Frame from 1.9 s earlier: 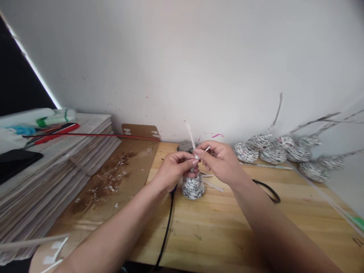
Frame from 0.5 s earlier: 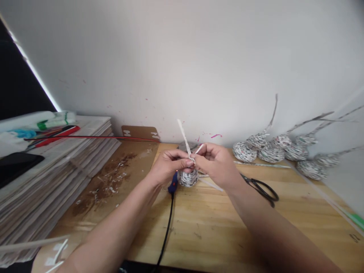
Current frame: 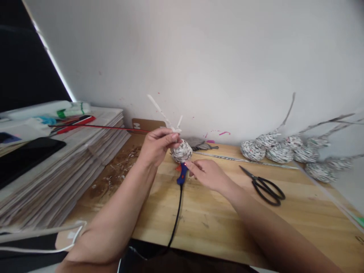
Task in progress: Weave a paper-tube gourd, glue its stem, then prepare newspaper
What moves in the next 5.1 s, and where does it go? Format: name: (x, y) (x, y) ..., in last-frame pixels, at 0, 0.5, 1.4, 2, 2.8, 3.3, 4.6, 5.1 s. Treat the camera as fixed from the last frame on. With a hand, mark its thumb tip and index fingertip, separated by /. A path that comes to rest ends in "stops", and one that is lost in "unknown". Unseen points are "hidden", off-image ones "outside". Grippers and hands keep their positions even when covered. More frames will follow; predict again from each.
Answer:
woven paper-tube gourd: (181, 150) (153, 146) (173, 160) (178, 158) (179, 165) (179, 166) (179, 169) (179, 169)
blue hot glue gun: (183, 173) (181, 167) (211, 166) (216, 175) (219, 170) (217, 173) (214, 175) (215, 176)
left hand: (180, 137)/(176, 136) (153, 132)/(150, 131) (173, 150)/(170, 149) (178, 158)/(176, 156) stops
right hand: (186, 161)/(192, 175) (182, 172)/(187, 178) (209, 175)/(208, 187) (207, 185)/(209, 191) (211, 181)/(204, 176) (209, 184)/(204, 180) (203, 185)/(200, 184) (205, 186)/(203, 185)

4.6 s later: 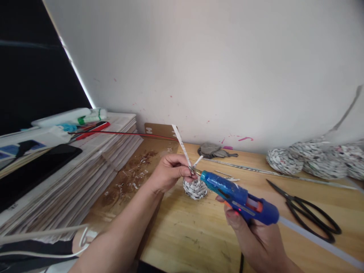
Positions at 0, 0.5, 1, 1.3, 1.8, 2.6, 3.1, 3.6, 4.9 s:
woven paper-tube gourd: (195, 186) (195, 186) (196, 185) (197, 187) (197, 189) (197, 190) (198, 186) (198, 183) (173, 155)
blue hot glue gun: (242, 200) (244, 201) (244, 200) (241, 201) (242, 199) (239, 199) (240, 199) (246, 200) (221, 183)
left hand: (193, 171)/(191, 170) (194, 171)/(192, 170) (194, 170)/(191, 168) (191, 169)/(189, 167) (191, 169)/(190, 167) (191, 170)/(189, 167) (195, 172)/(191, 170) (195, 173)/(190, 169) (162, 143)/(158, 144)
right hand: (225, 208)/(221, 205) (228, 209)/(224, 207) (226, 208)/(224, 209) (224, 209)/(220, 206) (225, 209)/(219, 202) (223, 207)/(217, 203) (226, 207)/(222, 209) (229, 209)/(223, 203) (225, 173)/(213, 186)

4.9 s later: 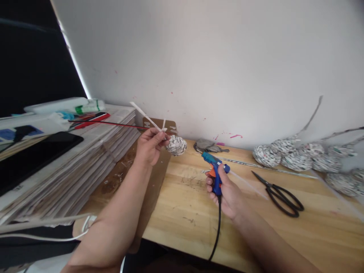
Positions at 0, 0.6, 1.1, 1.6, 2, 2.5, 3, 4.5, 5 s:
woven paper-tube gourd: (176, 145) (162, 138) (168, 142) (183, 151) (190, 158) (191, 160) (191, 159) (186, 156) (195, 160)
blue hot glue gun: (216, 168) (183, 171) (168, 161) (167, 171) stops
left hand: (167, 133)/(161, 135) (150, 124)/(146, 128) (158, 131)/(155, 132) (184, 146)/(178, 145) (193, 153)/(187, 152) (195, 154)/(189, 152) (195, 155)/(190, 153) (197, 158)/(194, 156) (191, 150)/(187, 151)
right hand: (219, 163)/(208, 174) (184, 180)/(184, 174) (165, 164)/(166, 164) (189, 160)/(193, 163) (200, 152)/(196, 150) (198, 154)/(198, 151) (199, 151)/(199, 153) (201, 153)/(203, 155) (204, 151)/(206, 154)

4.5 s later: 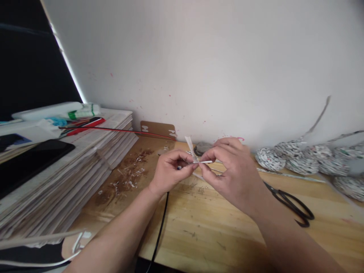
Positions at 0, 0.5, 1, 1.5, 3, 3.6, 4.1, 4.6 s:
woven paper-tube gourd: (185, 164) (195, 169) (182, 147) (173, 144) (181, 151) (184, 156) (189, 164) (189, 169)
left hand: (198, 166)/(194, 163) (191, 158)/(186, 157) (191, 157)/(191, 155) (190, 160)/(192, 156) (194, 160)/(193, 157) (194, 159)/(193, 158) (193, 158)/(191, 154) (189, 155)/(187, 154)
right hand: (202, 161)/(204, 164) (205, 159)/(208, 163) (198, 158)/(195, 157) (197, 158)/(196, 157) (201, 157)/(198, 159) stops

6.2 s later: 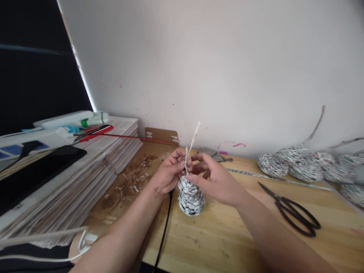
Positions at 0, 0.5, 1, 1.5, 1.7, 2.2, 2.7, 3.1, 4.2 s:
woven paper-tube gourd: (191, 195) (195, 185) (192, 185) (188, 185) (188, 185) (157, 159) (152, 160) (162, 166) (178, 176)
blue hot glue gun: (181, 172) (181, 172) hidden hidden hidden (173, 177) (176, 172) (221, 161) (227, 184)
left hand: (188, 163)/(185, 157) (189, 158)/(187, 156) (193, 162)/(189, 161) (191, 163)/(190, 160) (192, 163)/(189, 160) (148, 137)/(146, 137) (149, 138)/(147, 136) (162, 146)/(161, 144) (187, 161)/(185, 158)
right hand: (189, 176)/(189, 162) (188, 169)/(194, 159) (199, 167)/(194, 162) (196, 176)/(185, 170) (196, 176)/(186, 169) (180, 174)/(184, 183) (174, 176)/(179, 180) (210, 169)/(207, 170) (216, 188)/(213, 186)

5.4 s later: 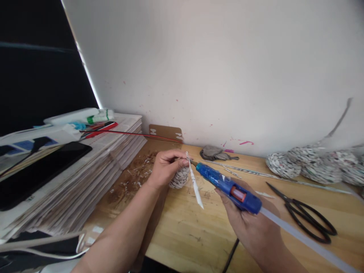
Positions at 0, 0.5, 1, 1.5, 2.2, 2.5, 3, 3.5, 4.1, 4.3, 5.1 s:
woven paper-tube gourd: (179, 177) (179, 179) (179, 182) (179, 182) (179, 182) (180, 181) (177, 176) (158, 161) (171, 170) (179, 175) (182, 177)
blue hot glue gun: (229, 187) (229, 190) (226, 193) (232, 192) (226, 191) (227, 192) (226, 184) (187, 177) (170, 192) (170, 192) hidden
left hand: (190, 160)/(189, 158) (191, 162)/(189, 159) (192, 163)/(189, 160) (190, 160)/(187, 158) (191, 162)/(189, 161) (191, 161)/(189, 161) (184, 154)/(182, 154) (154, 140)/(154, 138) (175, 152)/(176, 149) (183, 159)/(184, 157) (189, 167)/(191, 164)
right hand: (222, 193)/(220, 183) (226, 196)/(220, 183) (225, 194)/(222, 183) (225, 195)/(223, 185) (225, 193)/(222, 183) (226, 194)/(223, 184) (219, 188)/(218, 184) (183, 174)/(183, 183) (186, 169)/(190, 175) (188, 166)/(195, 154) (191, 165)/(194, 164)

